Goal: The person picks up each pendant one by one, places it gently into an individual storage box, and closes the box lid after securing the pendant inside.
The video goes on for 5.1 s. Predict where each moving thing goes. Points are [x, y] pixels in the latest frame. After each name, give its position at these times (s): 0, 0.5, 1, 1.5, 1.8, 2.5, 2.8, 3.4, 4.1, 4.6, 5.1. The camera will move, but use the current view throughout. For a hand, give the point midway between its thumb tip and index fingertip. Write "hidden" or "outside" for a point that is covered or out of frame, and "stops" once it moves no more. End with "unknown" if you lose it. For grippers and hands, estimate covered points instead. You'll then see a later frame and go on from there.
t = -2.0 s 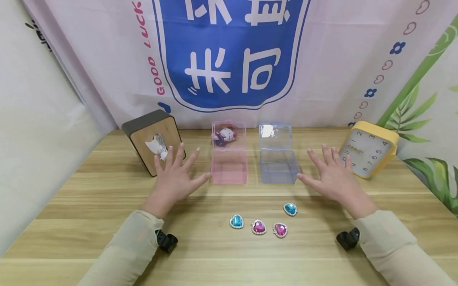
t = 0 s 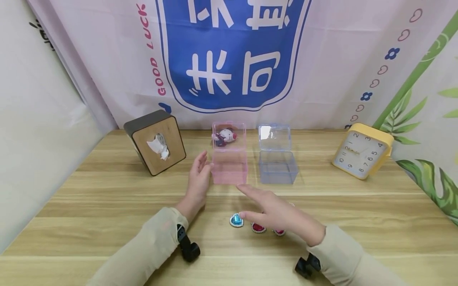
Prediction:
blue heart gem pendant: [236, 221] [236, 221] [236, 221] [236, 219] [237, 216] [239, 208] [239, 200] [233, 181] [224, 165] [221, 165] [224, 174]
left hand: [204, 157] [208, 160] [211, 162] stops
right hand: [232, 198] [227, 212] [225, 217] [225, 219] [226, 217] [229, 204] [230, 197] [225, 178] [218, 163] [215, 161] [216, 169]

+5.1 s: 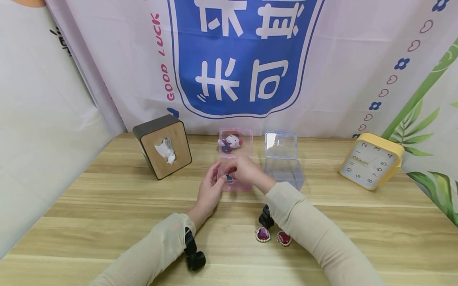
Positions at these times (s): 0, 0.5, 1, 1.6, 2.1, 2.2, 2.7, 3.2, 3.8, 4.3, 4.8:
pink heart gem pendant: [263, 234] [263, 234] [263, 234] [263, 234] [263, 234] [263, 234] [263, 234] [264, 231] [263, 223] [262, 212] [256, 194]
right hand: [222, 174] [224, 168] [233, 164] [244, 183] [249, 211] [249, 215] [253, 229] [256, 232] [254, 221] [254, 207] [251, 189]

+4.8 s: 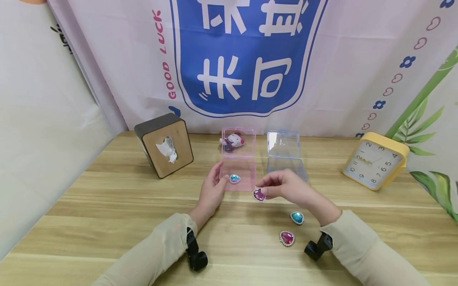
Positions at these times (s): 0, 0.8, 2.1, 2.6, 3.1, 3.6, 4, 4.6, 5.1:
pink heart gem pendant: [259, 194] [248, 173] [242, 182] [246, 184] stops
left hand: [220, 168] [220, 168] [220, 168] [220, 167] [240, 168] [265, 172] [272, 170] stops
right hand: [253, 189] [244, 169] [231, 176] [249, 172] [269, 187] [278, 213] [280, 228] [277, 235] [279, 233]

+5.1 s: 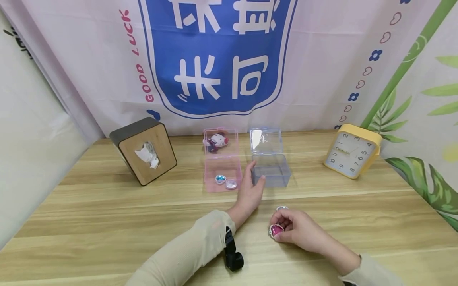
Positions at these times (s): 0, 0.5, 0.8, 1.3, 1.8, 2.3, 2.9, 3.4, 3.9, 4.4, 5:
pink heart gem pendant: [276, 230] [274, 217] [276, 199] [273, 172] [266, 167] [263, 171] [265, 174] stops
right hand: [266, 231] [266, 211] [268, 195] [267, 168] [260, 163] [258, 167] [259, 165] [264, 160] [270, 176] [272, 196] [272, 208]

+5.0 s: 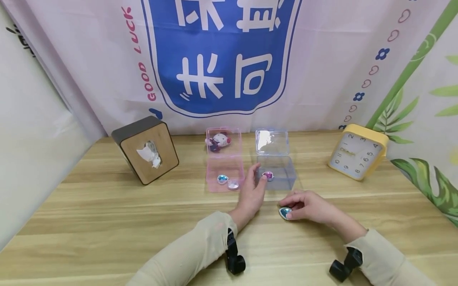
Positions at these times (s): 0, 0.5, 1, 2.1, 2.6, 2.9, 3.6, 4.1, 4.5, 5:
blue heart gem pendant: [286, 213] [286, 213] [287, 209] [284, 191] [283, 173] [281, 168] [276, 177] [272, 181] [269, 186] [269, 186]
right hand: [275, 209] [276, 211] [279, 208] [280, 185] [279, 168] [276, 163] [269, 172] [267, 175] [269, 168] [278, 152]

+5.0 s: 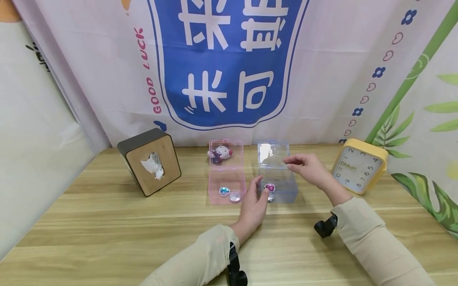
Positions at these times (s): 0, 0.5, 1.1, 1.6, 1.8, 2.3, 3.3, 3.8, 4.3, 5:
right hand: [279, 164] [285, 160] [285, 162] [284, 156] [285, 154] [286, 151] [290, 164] [289, 171] [289, 174] [287, 180]

